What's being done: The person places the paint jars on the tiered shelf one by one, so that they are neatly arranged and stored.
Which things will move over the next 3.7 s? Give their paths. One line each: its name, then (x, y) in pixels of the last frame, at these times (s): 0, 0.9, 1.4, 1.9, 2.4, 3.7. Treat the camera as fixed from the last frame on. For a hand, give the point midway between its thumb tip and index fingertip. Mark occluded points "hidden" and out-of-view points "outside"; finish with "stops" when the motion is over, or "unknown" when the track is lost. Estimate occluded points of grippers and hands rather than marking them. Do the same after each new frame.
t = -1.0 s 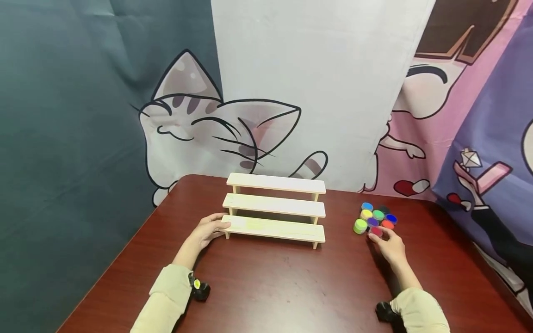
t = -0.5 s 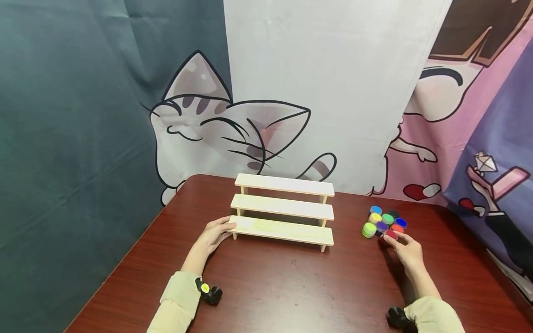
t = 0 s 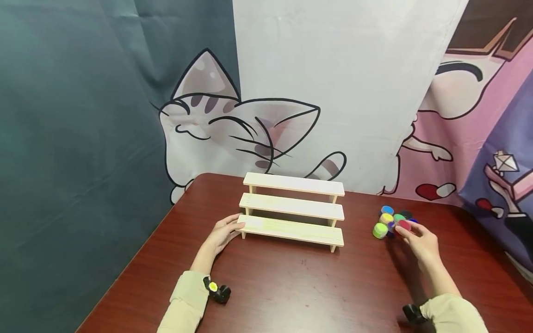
dark red paint jar: (404, 227) (364, 185) (329, 171) (295, 167) (274, 171) (264, 177)
right hand: (403, 226) (363, 182) (328, 168) (294, 164) (271, 169) (273, 169)

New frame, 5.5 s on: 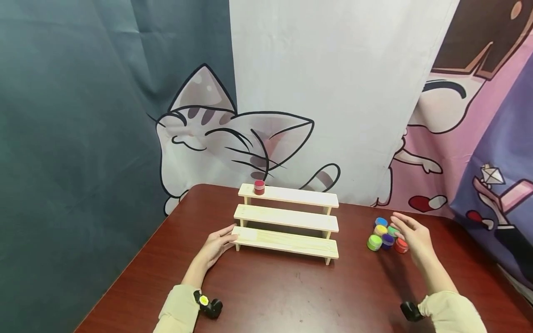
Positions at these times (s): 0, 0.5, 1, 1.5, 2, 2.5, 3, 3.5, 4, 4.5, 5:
orange-red paint jar: (401, 245) (401, 245) (401, 244) (403, 243) (402, 243) (402, 242) (404, 242) (397, 224) (381, 208) (354, 188) (310, 188)
right hand: (394, 216) (398, 232) (411, 241) (409, 245) (407, 245) (407, 245) (409, 243) (402, 225) (385, 207) (355, 187) (312, 186)

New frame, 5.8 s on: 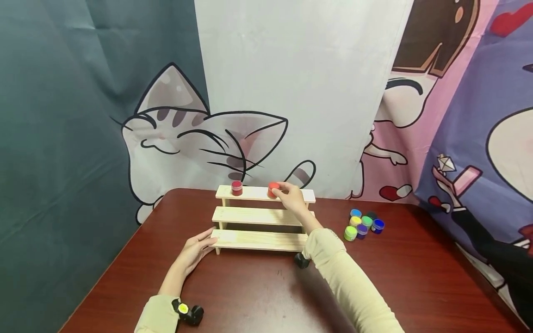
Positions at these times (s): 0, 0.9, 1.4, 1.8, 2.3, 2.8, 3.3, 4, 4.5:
right hand: (273, 187) (281, 187) (300, 188) (311, 195) (330, 202) (351, 215) (355, 225) stops

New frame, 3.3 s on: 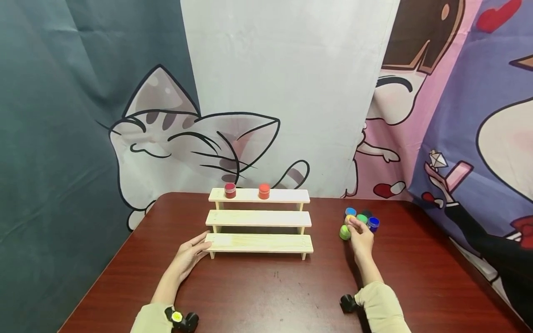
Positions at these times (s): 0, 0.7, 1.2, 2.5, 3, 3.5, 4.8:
lime green paint jar: (345, 233) (345, 229) (346, 230) (345, 231) (340, 217) (325, 194) (294, 191)
right hand: (350, 224) (349, 224) (348, 226) (346, 227) (340, 213) (327, 190) (305, 188)

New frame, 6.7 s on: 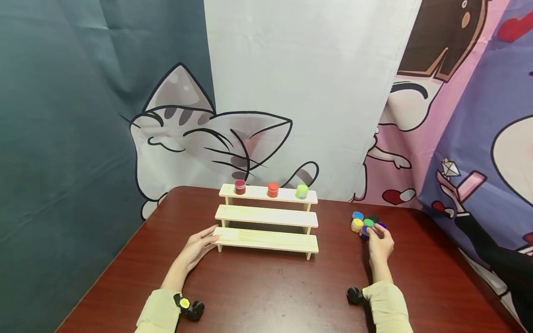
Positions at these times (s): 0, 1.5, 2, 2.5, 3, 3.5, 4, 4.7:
purple paint jar: (366, 232) (366, 233) (367, 232) (368, 221) (344, 207) (309, 201) (262, 206) (239, 208)
right hand: (373, 227) (370, 235) (370, 234) (370, 223) (345, 206) (308, 200) (262, 206) (238, 206)

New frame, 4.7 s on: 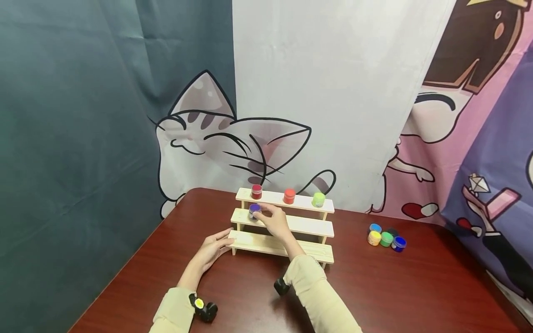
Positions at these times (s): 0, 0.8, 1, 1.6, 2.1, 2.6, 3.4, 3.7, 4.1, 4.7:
right hand: (254, 210) (261, 210) (270, 208) (325, 205) (385, 214) (413, 226) unknown

